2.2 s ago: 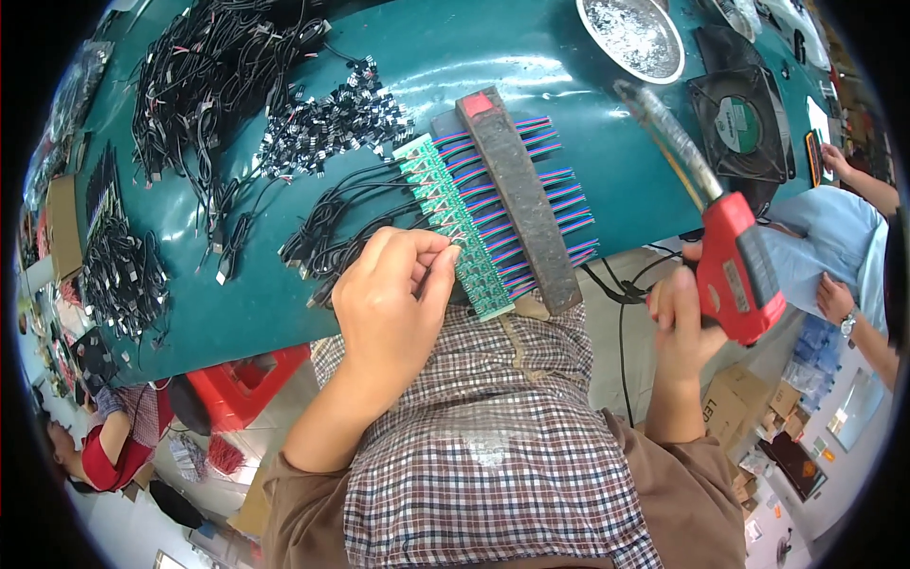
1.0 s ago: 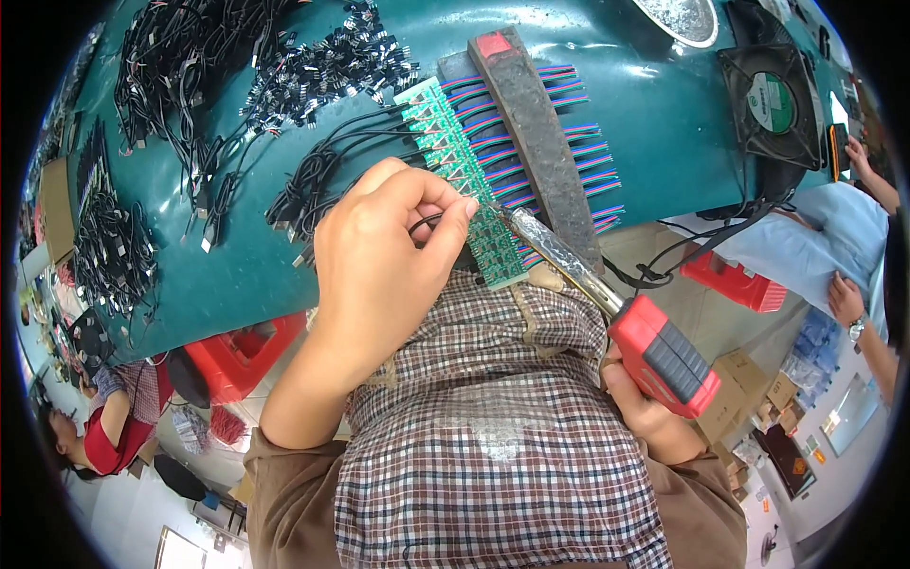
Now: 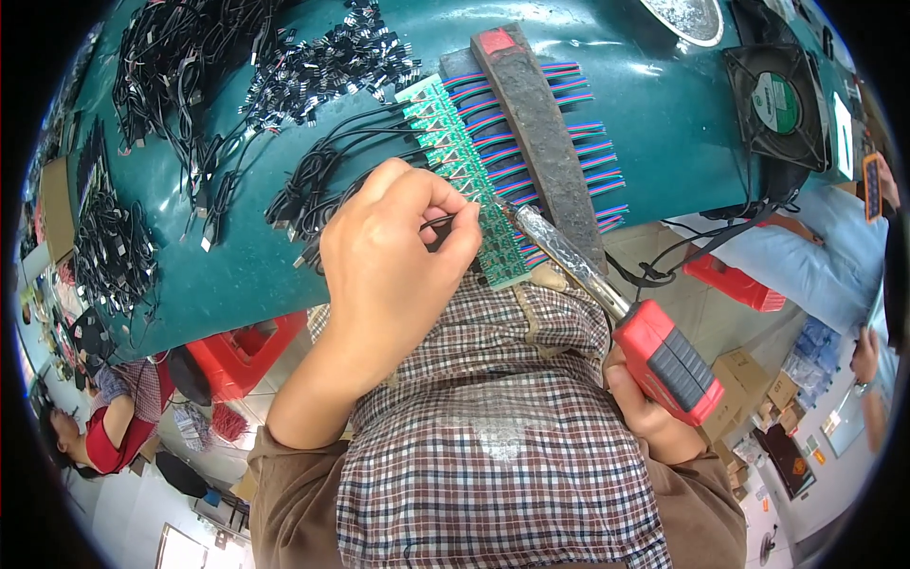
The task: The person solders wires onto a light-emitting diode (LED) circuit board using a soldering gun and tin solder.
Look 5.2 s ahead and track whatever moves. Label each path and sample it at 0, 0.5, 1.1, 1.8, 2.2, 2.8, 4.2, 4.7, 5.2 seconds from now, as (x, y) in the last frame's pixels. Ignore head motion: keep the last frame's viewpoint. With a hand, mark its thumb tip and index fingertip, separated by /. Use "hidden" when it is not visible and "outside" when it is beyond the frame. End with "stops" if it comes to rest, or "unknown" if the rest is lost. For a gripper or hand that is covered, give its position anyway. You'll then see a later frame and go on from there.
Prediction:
red soldering gun: (641, 324) (660, 318) (652, 315) (633, 331) (629, 328) (621, 326) (633, 338) (624, 334) (637, 336)
black USB cable: (432, 222) (395, 233) (347, 248) stops
black USB cable: (222, 202) (222, 202) (185, 210) (443, 243) (447, 240) (460, 240) (451, 245) (458, 243) (421, 250)
left hand: (465, 211)/(448, 214) (414, 189)/(395, 180) (205, 172)/(200, 168) (457, 223)/(448, 229) (459, 221)/(449, 228) (455, 226)/(447, 230) (462, 232)/(450, 233) stops

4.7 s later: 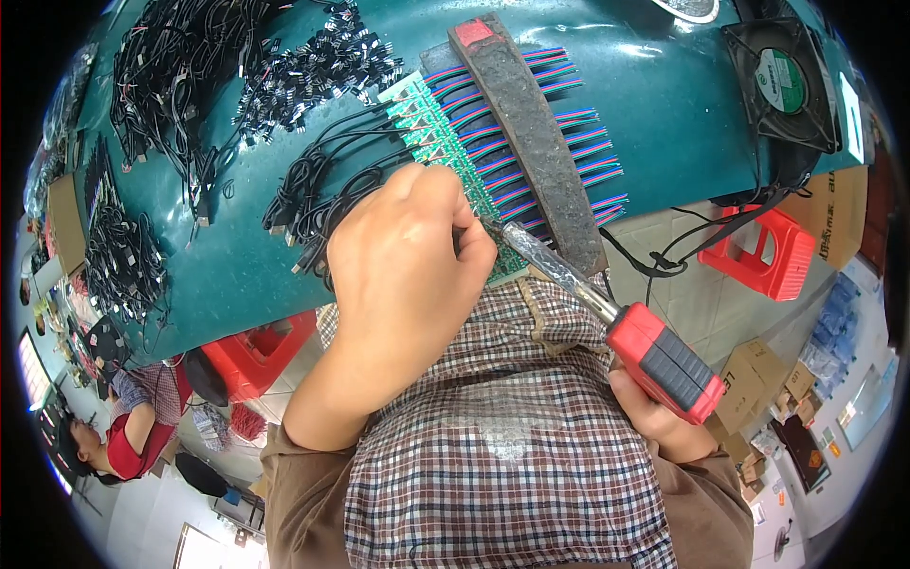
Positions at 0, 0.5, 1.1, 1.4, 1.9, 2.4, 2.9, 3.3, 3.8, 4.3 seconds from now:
red soldering gun: (631, 327) (646, 330) (674, 316) (670, 313) (671, 310) (670, 258) (597, 209) (673, 186) (657, 227) (673, 279)
black USB cable: (458, 239) (419, 248) (368, 261) (368, 261) (368, 261) (368, 261) (368, 261) (368, 261) (368, 261) hidden
black USB cable: hidden hidden hidden (245, 121) (189, 200) (416, 290) (453, 310) (453, 318) (448, 303) (433, 239)
left hand: (460, 225)/(450, 226) (459, 222)/(450, 225) (293, 139)/(284, 135) (259, 98)/(248, 95) (138, 168)/(132, 156) (443, 280)/(435, 280) (496, 309)/(490, 302) (503, 319)/(493, 315) (494, 294)/(482, 296) (459, 235)/(446, 239)
right hand: (602, 375)/(616, 360) (607, 374)/(621, 362) (622, 370)/(628, 352) (620, 369)/(627, 352) (625, 358)/(632, 360) (586, 332)/(606, 321) (523, 314)/(559, 258) (559, 307)/(601, 258) (557, 314)/(576, 281) (592, 345)/(609, 322)

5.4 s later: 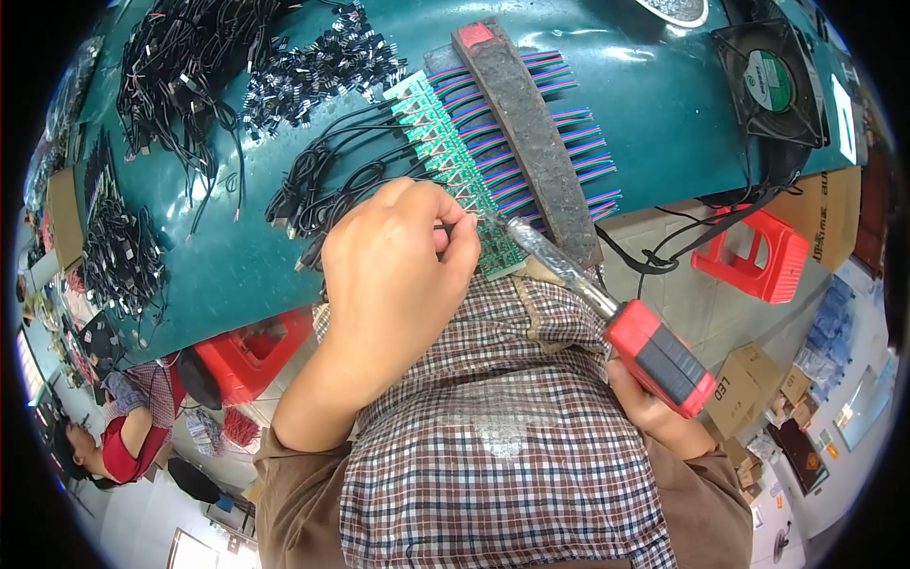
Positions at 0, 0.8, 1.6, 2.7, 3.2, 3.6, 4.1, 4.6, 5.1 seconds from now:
red soldering gun: (630, 323) (641, 329) (648, 328) (666, 304) (666, 303) (663, 238) (588, 183) (702, 216) (677, 326)
black USB cable: (442, 228) (452, 243) (463, 242) (414, 278) (414, 278) hidden hidden hidden hidden
black USB cable: hidden hidden hidden (143, 232) (196, 316) (425, 269) (456, 286) (413, 270) (449, 268)
black USB cable: hidden hidden hidden hidden (239, 298) (302, 272) stops
left hand: (464, 223)/(446, 228) (467, 232)/(453, 234) (466, 228)/(454, 232) (180, 238)/(176, 235) (121, 282)/(126, 269) (463, 253)/(457, 247) (490, 279)/(477, 273) (442, 250)/(432, 251) (470, 240)/(460, 247)
right hand: (603, 364)/(612, 348) (603, 379)/(613, 352) (606, 378)/(615, 357) (629, 347)/(629, 354) (628, 351)/(628, 359) (587, 321)/(600, 300) (513, 296)/(548, 240) (591, 303)/(626, 256) (615, 377)/(622, 351)

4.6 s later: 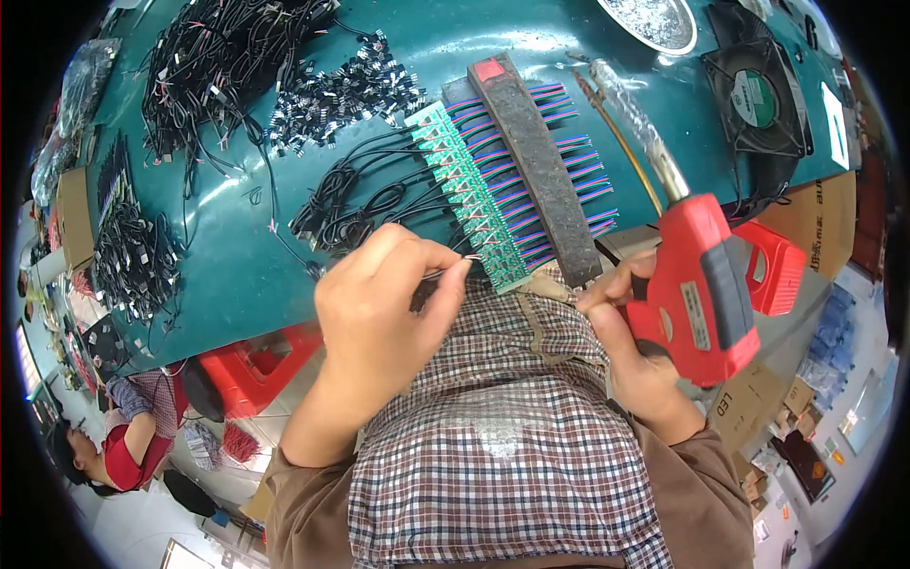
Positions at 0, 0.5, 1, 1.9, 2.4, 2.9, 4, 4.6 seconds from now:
red soldering gun: (691, 228) (673, 334) (635, 346) (633, 348) (638, 349) (641, 349) (639, 354) (648, 356)
black USB cable: (429, 282) (459, 282) (458, 263) (462, 262) (463, 260) (463, 260) (468, 273) (471, 271)
left hand: (456, 264)/(448, 265) (481, 256)/(472, 262) (478, 251)/(465, 258) (480, 248)/(464, 257) (479, 246)/(461, 253) (479, 245)/(461, 251) (487, 258)/(469, 265) (484, 261)/(469, 262)
right hand: (592, 312)/(623, 268) (616, 385)/(622, 359) (606, 386)/(620, 364) (608, 384)/(621, 367) (609, 383)/(623, 369) (609, 383)/(621, 365) (607, 395)/(620, 379) (612, 392)/(625, 377)

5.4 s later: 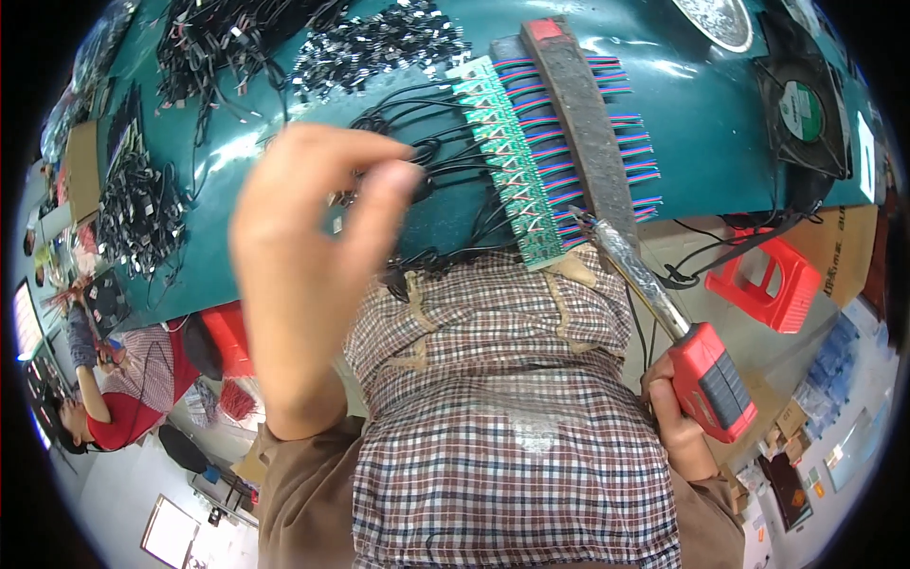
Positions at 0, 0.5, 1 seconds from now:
left hand: (401, 174)/(391, 156) (342, 237)/(343, 218) (358, 295)/(326, 237)

